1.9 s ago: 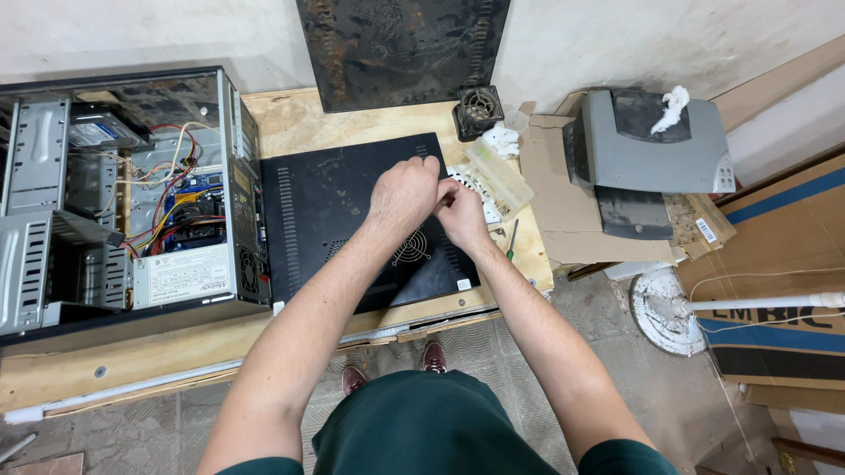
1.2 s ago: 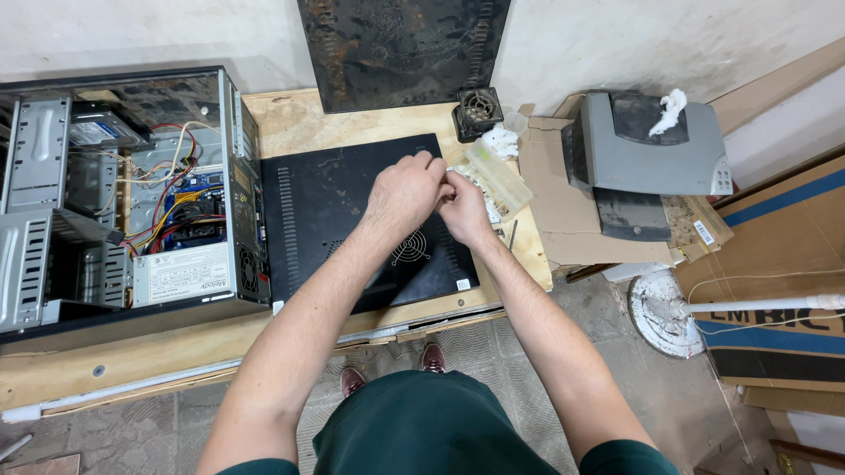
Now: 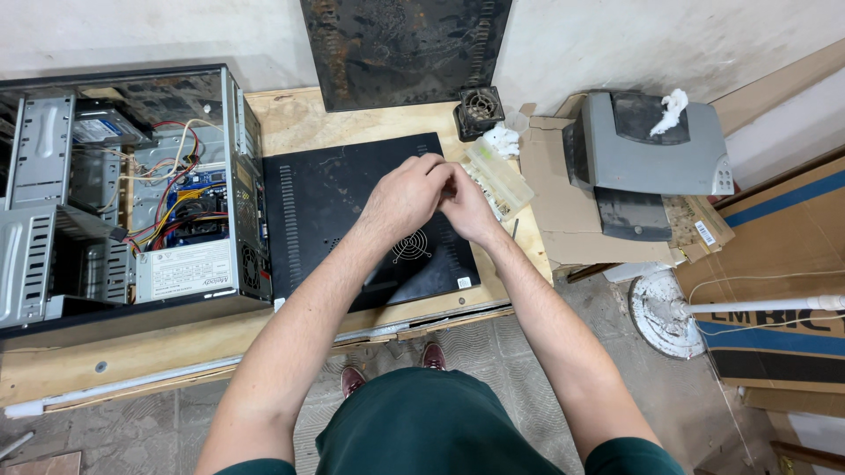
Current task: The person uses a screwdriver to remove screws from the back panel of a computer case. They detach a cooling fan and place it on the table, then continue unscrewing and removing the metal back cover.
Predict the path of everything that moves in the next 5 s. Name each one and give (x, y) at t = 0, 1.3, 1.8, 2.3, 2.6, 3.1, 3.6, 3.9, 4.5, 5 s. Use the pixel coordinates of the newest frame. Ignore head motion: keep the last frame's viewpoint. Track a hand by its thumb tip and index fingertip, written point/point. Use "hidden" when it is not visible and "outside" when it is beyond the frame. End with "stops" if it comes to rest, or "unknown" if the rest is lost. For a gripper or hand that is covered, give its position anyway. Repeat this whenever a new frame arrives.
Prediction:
red-handled screwdriver: hidden (486, 180) (550, 201) (562, 209) (514, 187) (411, 191) (400, 192) (396, 193) (401, 169) (390, 203)
left hand: (444, 188)/(449, 173) (429, 228)/(429, 206) (469, 237)/(467, 233) (493, 229)/(491, 228) (479, 212)/(485, 207) (399, 217)/(406, 211) (393, 223)/(401, 219) stops
right hand: (434, 199)/(433, 176) (481, 178)/(490, 158) (551, 193)/(562, 183) (562, 201)/(571, 190) (508, 182)/(515, 171) (412, 151)/(408, 162) (401, 154)/(397, 168) (399, 153)/(393, 168) (392, 151)/(391, 160) (398, 163)/(393, 185)

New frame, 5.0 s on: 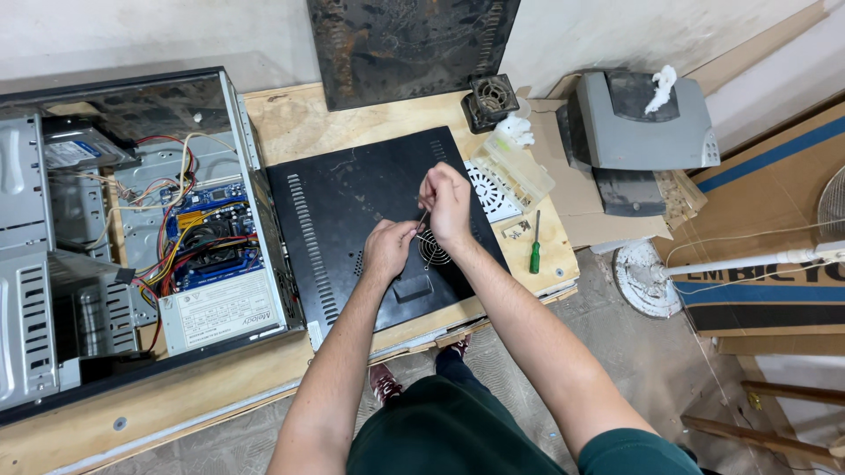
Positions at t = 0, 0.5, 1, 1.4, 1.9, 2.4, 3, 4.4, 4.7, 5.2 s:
right hand: (432, 169)/(428, 193) (408, 168)/(417, 187) (412, 175)/(426, 194) (429, 180)/(424, 204) (435, 169)/(420, 175) (425, 168)/(415, 173) (428, 170)/(410, 184) (412, 171)/(437, 183) (421, 209)/(433, 195) (415, 199)/(434, 197)

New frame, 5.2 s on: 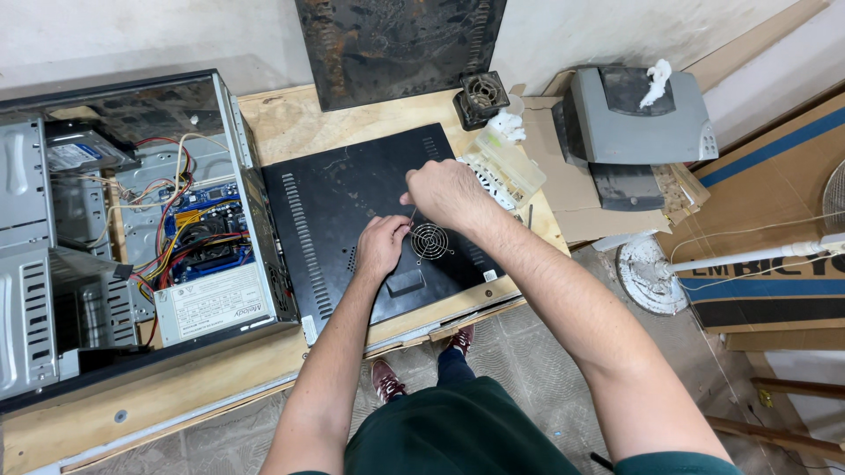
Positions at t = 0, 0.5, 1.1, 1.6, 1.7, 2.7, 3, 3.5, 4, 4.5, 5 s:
red-handled screwdriver: (415, 211) (418, 212) (417, 211) (418, 213) (418, 214) (480, 202) (510, 202) (537, 215) (517, 227) (472, 216) (427, 217)
left hand: (409, 226)/(411, 224) (408, 226)/(409, 224) (410, 227)/(411, 223) (409, 233)/(411, 222) (408, 233)/(412, 222) (421, 225)/(414, 225) (467, 228)/(465, 225) (503, 225)/(500, 228) (519, 222)/(516, 224) (469, 228)/(477, 236) (439, 236)/(433, 232)
right hand: (403, 193)/(422, 191) (416, 190)/(431, 185) (398, 196)/(422, 175) (412, 213)/(416, 187) (423, 200)/(430, 197) (491, 204)/(493, 197) (537, 214)/(530, 209) (554, 237)/(550, 233) (522, 242)/(519, 231) (513, 252)/(519, 241) (517, 240)/(522, 230)

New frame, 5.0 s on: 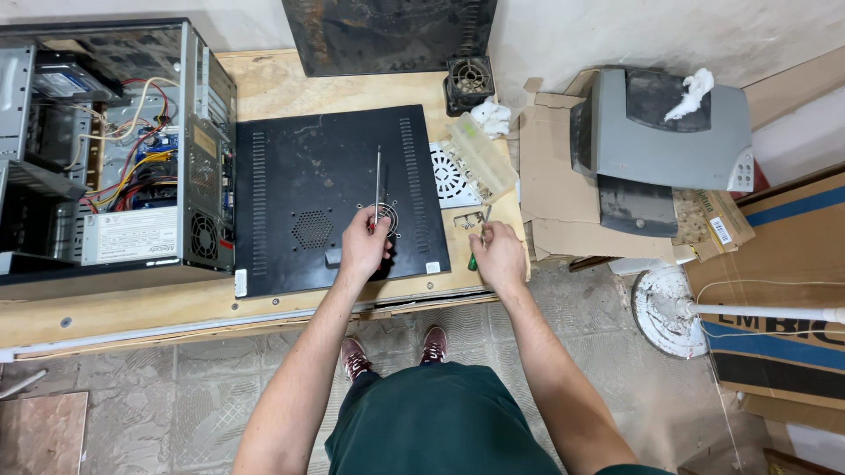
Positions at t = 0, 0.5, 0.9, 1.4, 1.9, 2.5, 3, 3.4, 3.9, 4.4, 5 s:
red-handled screwdriver: (378, 198) (343, 198) (344, 194) (343, 195) (342, 193) (340, 194) (339, 195) (338, 193) (339, 195) (360, 215) (358, 187)
round wire fan grille: (385, 220) (380, 224) (379, 224) (374, 223) (400, 223) (502, 231) (509, 230) (504, 229) stops
black case panel with fan hole: (338, 197) (338, 197) (338, 197) (338, 197) (338, 197) (338, 197) (338, 197) (338, 197) (338, 197) (338, 195) (334, 168)
left hand: (385, 219)/(384, 215) (340, 223)/(340, 203) (346, 228)/(344, 202) (345, 228)/(344, 202) (344, 227)/(342, 201) (342, 228)/(340, 202) (340, 228)/(339, 202) (339, 228)/(337, 202) (341, 226)/(339, 203) (374, 275)/(358, 229) (343, 247)/(354, 202)
right hand: (473, 239)/(484, 229) (384, 242)/(388, 216) (385, 249)/(377, 206) (383, 252)/(372, 211) (391, 244)/(396, 195) (483, 244)/(501, 212) (494, 247)/(507, 217) (490, 244)/(500, 218) (434, 237)/(437, 224) (397, 280)/(388, 241) (403, 246)/(407, 234)

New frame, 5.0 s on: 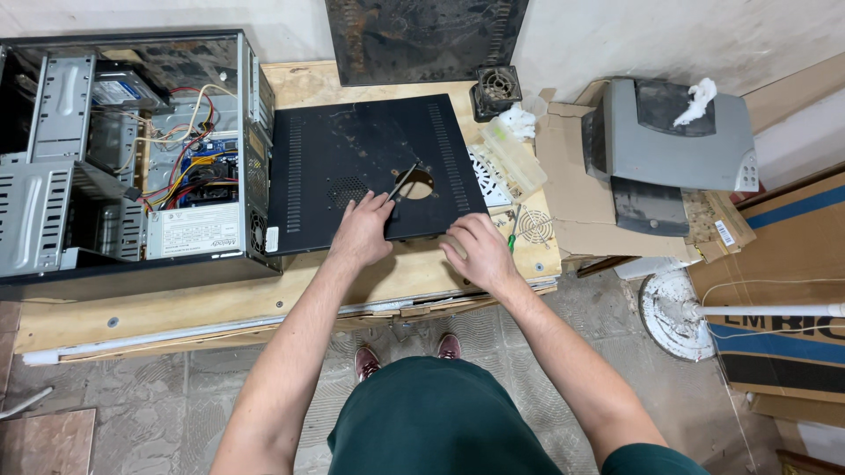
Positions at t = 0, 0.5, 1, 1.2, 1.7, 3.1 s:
red-handled screwdriver: (396, 189) (402, 179) (401, 180) (400, 178) (403, 178) (384, 209)
black cooling fan with cable: (416, 224) (416, 224) (422, 245) (423, 246) (472, 269) (477, 223)
left hand: (382, 246)/(391, 204) (387, 228)/(397, 193) (385, 230)/(397, 195) (384, 228)/(396, 194) (386, 227)/(397, 193) (377, 235)/(375, 222)
right hand: (443, 243)/(447, 232) (424, 269)/(423, 256) (417, 278)/(420, 240) (423, 273)/(419, 227) (483, 296)/(459, 250) (503, 252)/(467, 201)

